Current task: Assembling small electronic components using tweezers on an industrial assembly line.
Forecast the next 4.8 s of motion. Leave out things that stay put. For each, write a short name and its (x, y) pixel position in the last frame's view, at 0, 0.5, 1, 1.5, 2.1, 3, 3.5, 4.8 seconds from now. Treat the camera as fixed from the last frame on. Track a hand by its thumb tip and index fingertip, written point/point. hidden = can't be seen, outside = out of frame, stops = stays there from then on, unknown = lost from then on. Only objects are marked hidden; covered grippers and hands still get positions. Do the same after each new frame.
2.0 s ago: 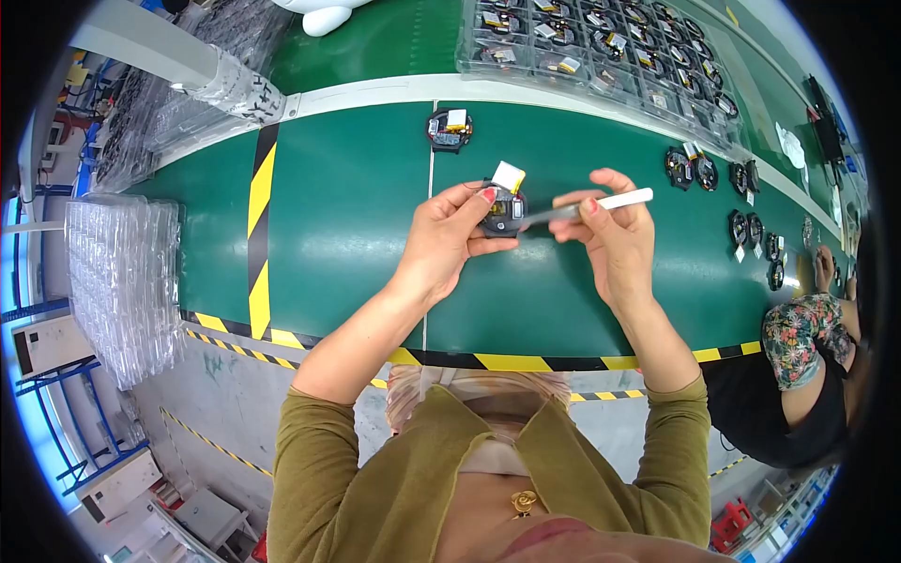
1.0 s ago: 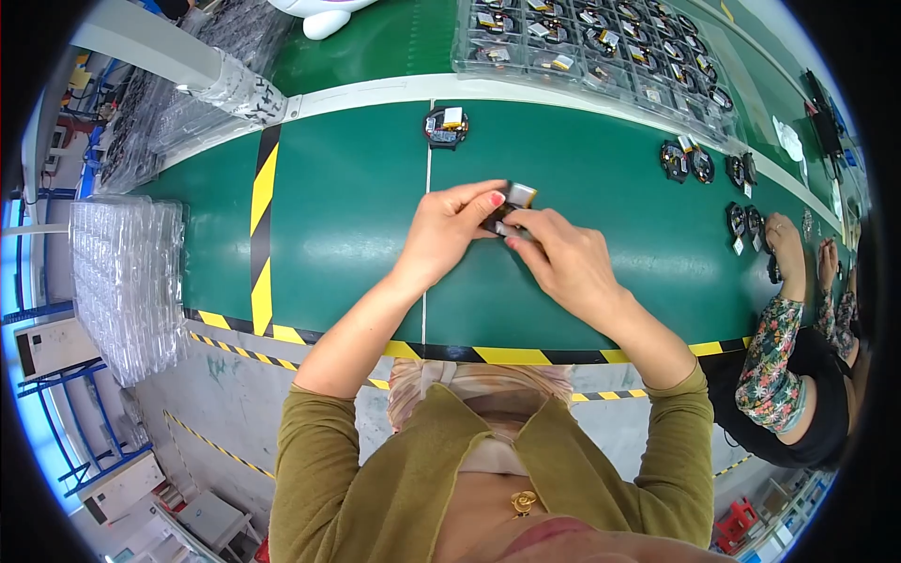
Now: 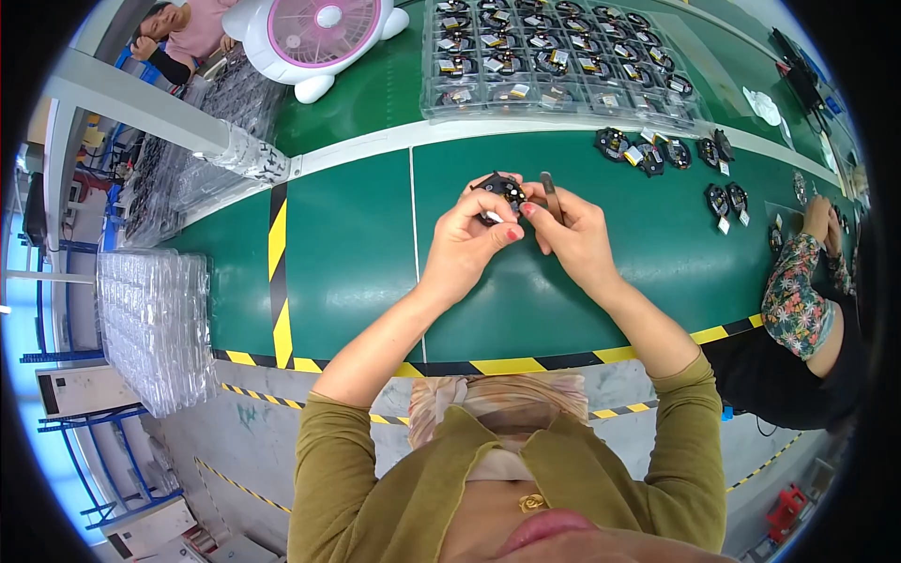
metal tweezers: (552, 200) (546, 201) (530, 228) (529, 230) (537, 232) (537, 239) (540, 247) (590, 215)
round black module with battery: (498, 198) (498, 211) (497, 224) (493, 226) (493, 229) (495, 234) (492, 239) (483, 218)
left hand: (519, 227)/(508, 220) (491, 215)/(480, 176) (489, 221)/(481, 215) (489, 225)/(482, 220) (487, 228)/(482, 221) (486, 230)/(482, 223) (482, 231)/(478, 220) (475, 215)/(490, 199)
right hand: (528, 208)/(518, 193) (525, 213)/(513, 201) (513, 235)/(504, 207) (512, 235)/(504, 214) (513, 240)/(507, 224) (516, 243)/(505, 212) (518, 250)/(503, 219) (596, 174)/(554, 190)

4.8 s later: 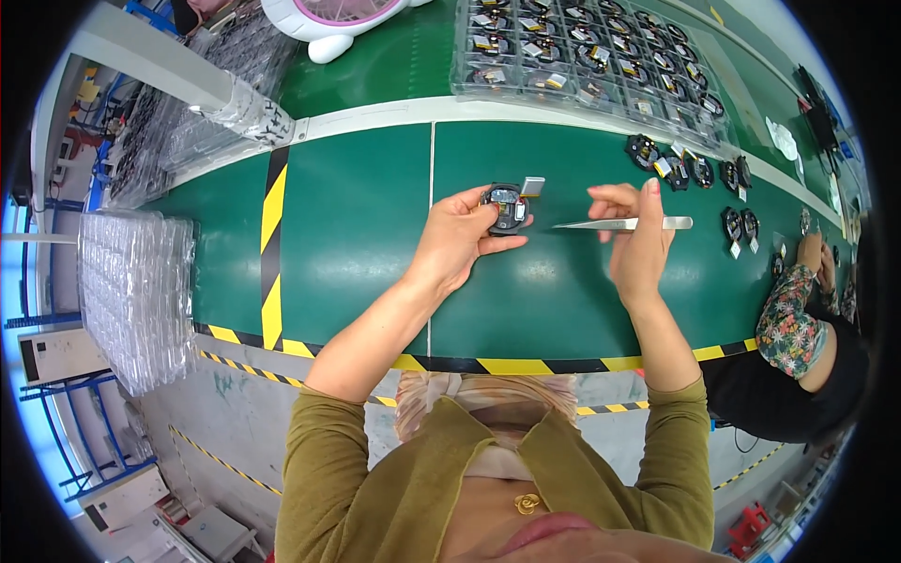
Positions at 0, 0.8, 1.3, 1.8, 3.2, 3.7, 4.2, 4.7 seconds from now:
metal tweezers: (624, 224) (568, 224) (570, 224) (560, 236) (567, 211) (572, 215) stops
right hand: (637, 184)/(589, 191) (559, 218)/(547, 205) (557, 222)/(544, 207) (545, 235)/(538, 213) (566, 208)/(549, 194) (572, 207)/(557, 197) unknown

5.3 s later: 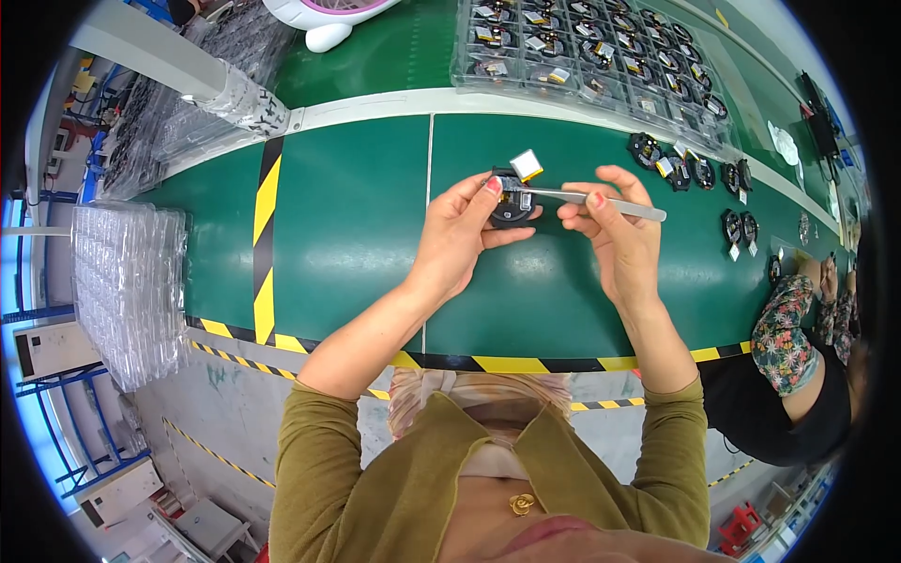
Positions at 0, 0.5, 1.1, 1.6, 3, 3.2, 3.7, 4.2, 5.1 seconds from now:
metal tweezers: (591, 200) (521, 268) (519, 268) (519, 241) (715, 58) (644, 58) (649, 46) hidden hidden
round black module with battery: (510, 200) (513, 204) (523, 209) (530, 198) (747, 255) stops
left hand: (495, 183)/(518, 179) (498, 186)/(519, 184) (493, 186)/(522, 189) (525, 195)/(529, 143) (533, 39)/(540, 29) (491, 41)/(473, 40) (489, 39)/(467, 27) (524, 20)/(502, 13) (594, 53)/(571, 36)
right hand: (594, 196)/(588, 171) (517, 266)/(501, 265) (512, 264)/(502, 271) (512, 248)/(510, 259) (712, 67)/(711, 75) (651, 66)/(653, 71) (640, 63)/(650, 63) (659, 78)/(676, 83) (692, 83)/(705, 98)

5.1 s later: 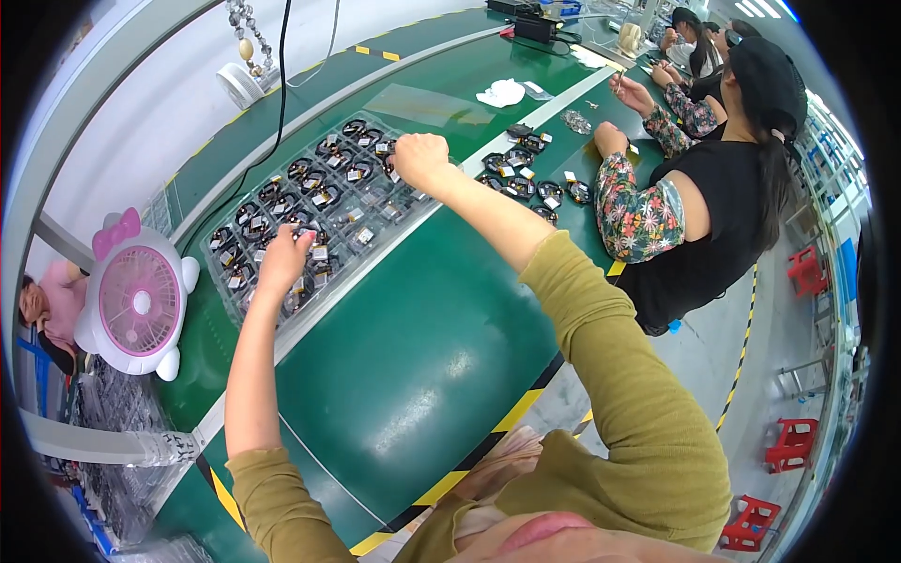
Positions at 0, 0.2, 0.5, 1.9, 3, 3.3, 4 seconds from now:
metal tweezers: hidden hidden hidden hidden (387, 417) (387, 397) (388, 397)
round black module with battery: hidden hidden hidden (377, 188) (348, 410) (356, 414) (366, 417)
round black module with battery: hidden hidden (314, 232) (285, 380) (283, 391) stops
left hand: (310, 233)/(292, 233) (323, 228)/(300, 226) (332, 237)/(310, 225) (259, 372)/(252, 362) (320, 410)/(339, 383) (360, 420)/(334, 385) (365, 424)/(358, 421)
right hand: (389, 163)/(409, 159) (387, 159)/(407, 155) (388, 158)/(408, 154) (374, 177)/(396, 177) (366, 411)/(352, 405) (367, 404)/(351, 396) (367, 413)/(357, 404)

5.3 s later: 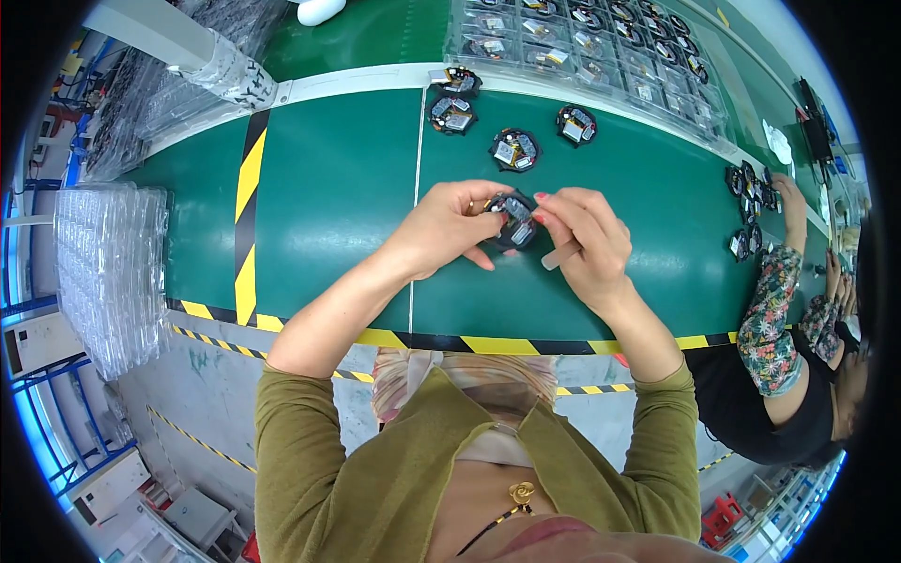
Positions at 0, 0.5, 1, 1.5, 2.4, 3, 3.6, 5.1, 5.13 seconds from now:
metal tweezers: (562, 255) (565, 253) (569, 210) (563, 209) (562, 219) (566, 205) (573, 204) (580, 194) (580, 194)
round black module with battery: (510, 221) (508, 216) (495, 190) (496, 195) (496, 194) (499, 191) (508, 195) (516, 208) (516, 208)
left hand: (504, 216)/(521, 203) (497, 201)/(514, 197) (483, 182)/(505, 172) (488, 193)/(509, 183) (488, 192)/(505, 183) (491, 190)/(505, 180) (498, 197)/(510, 181) (500, 208)/(511, 191) (499, 207)/(511, 190)
right hand: (541, 213)/(545, 198) (553, 203)/(556, 187) (564, 206)/(549, 193) (554, 204)/(541, 190) (547, 220)/(540, 201) (566, 203)/(553, 188) (572, 194)/(557, 181) (577, 192)/(570, 177) (576, 192)/(571, 178)

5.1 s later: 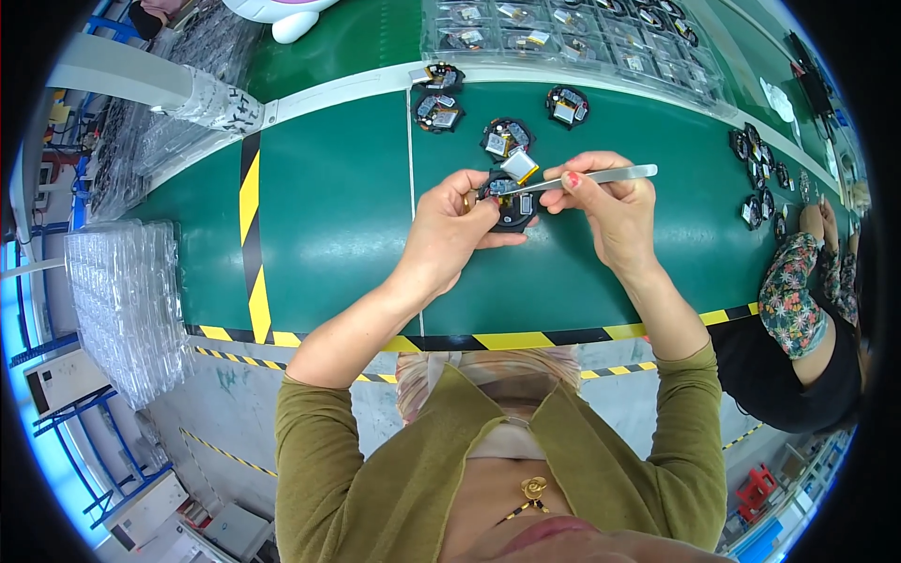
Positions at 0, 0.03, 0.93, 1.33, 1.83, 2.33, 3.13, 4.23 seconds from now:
metal tweezers: (577, 179) (577, 179) (520, 248) (516, 240) (666, 120) (572, 134) (568, 182) (595, 178)
round black module with battery: (510, 203) (509, 203) (499, 187) (509, 187) (632, 137) (682, 124) stops
round black module with battery: (567, 106) (567, 106) (567, 106) (567, 106) (567, 106) (560, 109) (506, 197) (496, 196)
left hand: (497, 203)/(508, 184) (497, 202)/(507, 183) (479, 167)/(502, 164) (481, 168)/(507, 171) (484, 168)/(507, 164) (498, 182)/(507, 158) (497, 189)/(521, 183) (488, 188)/(508, 168)
right hand: (574, 177)/(565, 163) (573, 177)/(566, 163) (513, 246)/(501, 251) (512, 237)/(504, 246) (643, 126)/(647, 120) (564, 142)/(565, 122) (549, 185)/(550, 169) (582, 176)/(567, 159)

